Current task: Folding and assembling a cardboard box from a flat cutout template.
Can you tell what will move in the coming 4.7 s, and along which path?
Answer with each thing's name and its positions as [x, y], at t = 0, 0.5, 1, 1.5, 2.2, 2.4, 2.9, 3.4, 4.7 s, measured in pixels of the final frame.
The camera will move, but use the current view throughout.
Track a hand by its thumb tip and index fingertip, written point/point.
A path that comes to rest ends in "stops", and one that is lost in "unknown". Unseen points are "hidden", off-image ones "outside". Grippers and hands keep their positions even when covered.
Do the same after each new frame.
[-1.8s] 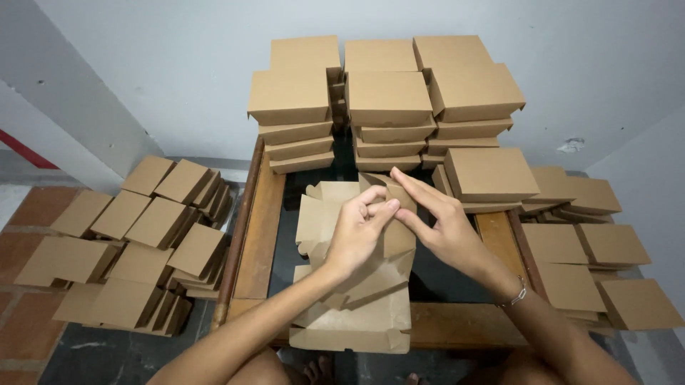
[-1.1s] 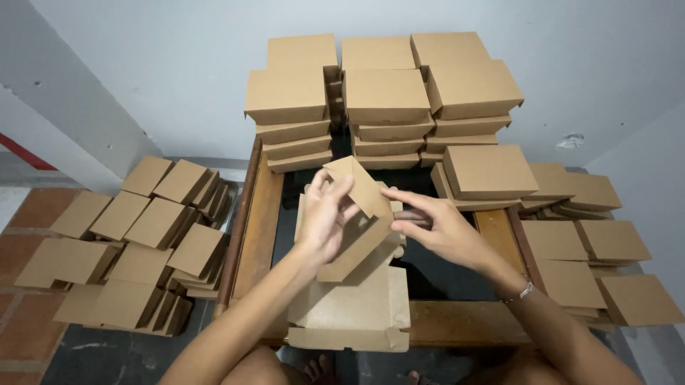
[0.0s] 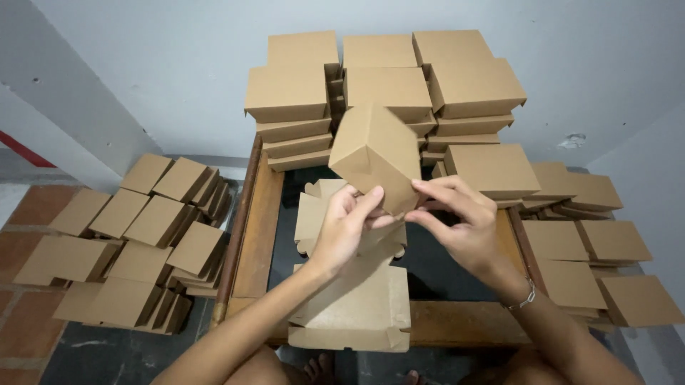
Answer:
partly folded brown cardboard box: [372, 176] [377, 177] [375, 194] [378, 197] [382, 208] [378, 211] [379, 223] [379, 224] [373, 190]
left hand: [381, 191]/[386, 182] [401, 208]/[405, 211] [403, 211]/[397, 201] [402, 208]/[397, 199] [405, 196]/[405, 207] [406, 203]/[403, 204] [399, 203]/[397, 196] [389, 198]/[399, 196] [406, 244]/[408, 237]
right hand: [407, 213]/[413, 178] [413, 201]/[416, 192] [406, 206]/[413, 199] [413, 200]/[423, 193] [426, 191]/[427, 214] [421, 196]/[424, 214] [419, 195]/[426, 223] [416, 202]/[427, 228] [423, 252]/[401, 192]

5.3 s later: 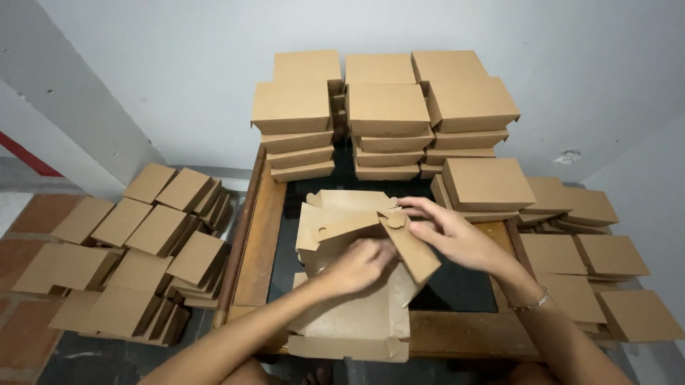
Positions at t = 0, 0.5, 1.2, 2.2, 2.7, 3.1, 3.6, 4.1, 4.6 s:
partly folded brown cardboard box: [375, 246] [366, 243] [349, 230] [328, 228] [347, 207] [357, 208] [368, 217] [369, 215] [369, 221]
left hand: [390, 249]/[392, 263] [393, 231]/[392, 228] [383, 216]/[379, 208] [365, 260]/[376, 255] [378, 254]/[379, 250] [419, 227]/[391, 220] [401, 232]/[390, 216] [410, 224]/[403, 222] [405, 233]/[399, 223]
right hand: [412, 223]/[399, 199] [402, 238]/[389, 208] [393, 248]/[385, 200] [397, 241]/[412, 218] [404, 219]/[411, 215] [405, 219]/[418, 216] [409, 216]/[422, 219] [408, 220]/[420, 219] [410, 213]/[407, 196]

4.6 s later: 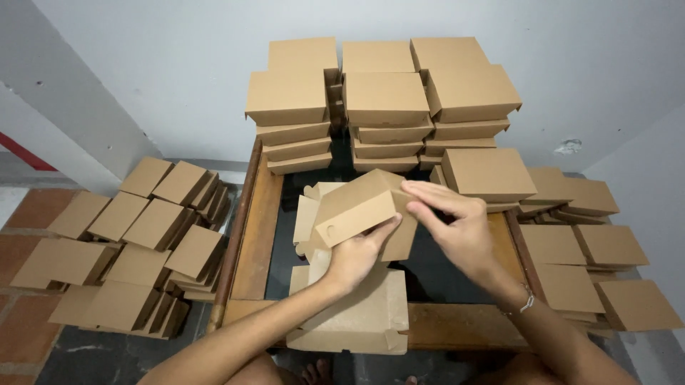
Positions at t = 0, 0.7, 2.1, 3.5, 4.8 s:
partly folded brown cardboard box: [366, 214] [370, 236] [348, 218] [352, 222] [360, 224]
left hand: [403, 226]/[397, 215] [414, 233]/[406, 230] [373, 203]/[368, 197] [377, 190]/[371, 208] [405, 200]/[400, 197]
right hand: [408, 205]/[405, 188] [402, 210]/[403, 204] [395, 230]/[385, 198] [401, 214]/[395, 202] [410, 198]/[406, 189]

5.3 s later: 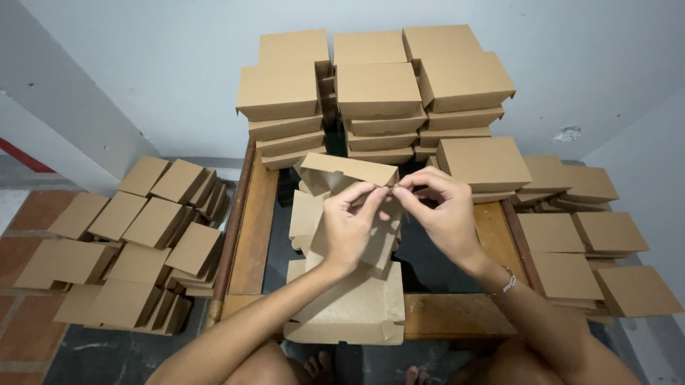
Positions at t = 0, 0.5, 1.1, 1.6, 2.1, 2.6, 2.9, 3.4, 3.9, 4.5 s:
partly folded brown cardboard box: [351, 212] [354, 222] [343, 212] [343, 212] [342, 211] [346, 204] [335, 210] [323, 216] [332, 230] [334, 231]
left hand: [386, 188]/[390, 188] [391, 194]/[394, 192] [388, 193]/[390, 190] [388, 193]/[390, 184] [388, 199]/[390, 191] [395, 203]/[395, 198] [391, 190]/[390, 195] [363, 232]/[363, 227] [373, 263]/[367, 234] [371, 266]/[370, 236]
right hand: [395, 191]/[397, 188] [409, 181]/[411, 180] [404, 187]/[403, 188] [402, 191]/[404, 185] [398, 198]/[399, 197] [396, 200]/[411, 189] [393, 196]/[390, 190] [390, 233]/[390, 225] [381, 256]/[376, 240] [381, 246]/[387, 251]

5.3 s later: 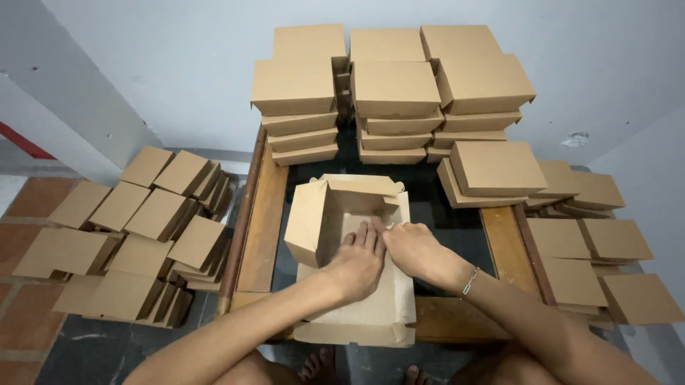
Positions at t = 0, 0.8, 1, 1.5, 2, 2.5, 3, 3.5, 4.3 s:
partly folded brown cardboard box: [342, 222] [340, 220] [343, 218] [340, 213] [338, 215] [336, 212] [348, 218] [355, 231] [347, 218]
left hand: [377, 264]/[379, 232] [379, 257]/[377, 238] [391, 246]/[383, 238] [375, 196]/[383, 201] [366, 182]/[383, 199] [357, 175]/[378, 197] [380, 187]/[401, 209] [423, 226]/[416, 213] [400, 204]/[405, 201]
right hand: [392, 237]/[395, 248] [378, 223]/[385, 216] [390, 199]/[388, 174] [399, 207]/[393, 195] [401, 205]/[393, 201] [400, 204]/[395, 202] [394, 206]/[392, 184] [414, 209]/[401, 197] [408, 205]/[403, 202]

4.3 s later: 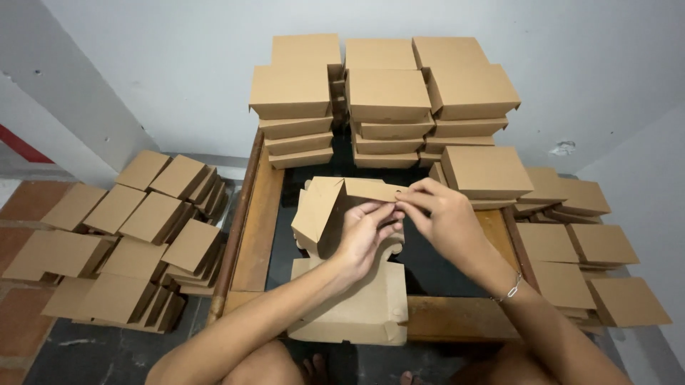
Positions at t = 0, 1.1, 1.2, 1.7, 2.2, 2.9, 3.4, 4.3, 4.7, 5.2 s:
partly folded brown cardboard box: [342, 217] [350, 211] [350, 211] [350, 209] [348, 210] [348, 214] [345, 213] [343, 214] [342, 211] [388, 198]
left hand: [394, 205]/[399, 202] [397, 205]/[400, 204] [395, 204]/[399, 203] [394, 204]/[398, 201] [391, 202]/[396, 200] [396, 203]/[398, 194] [391, 204]/[390, 195] [387, 191]/[384, 201] [391, 194]/[388, 205] [339, 156]/[365, 172]
right hand: [402, 205]/[397, 202] [404, 200]/[401, 196] [404, 201]/[400, 196] [403, 198]/[401, 194] [403, 196]/[401, 194] [408, 190]/[403, 186] [402, 200]/[396, 197] [389, 211]/[396, 190] [388, 217]/[395, 184] [433, 202]/[427, 177]

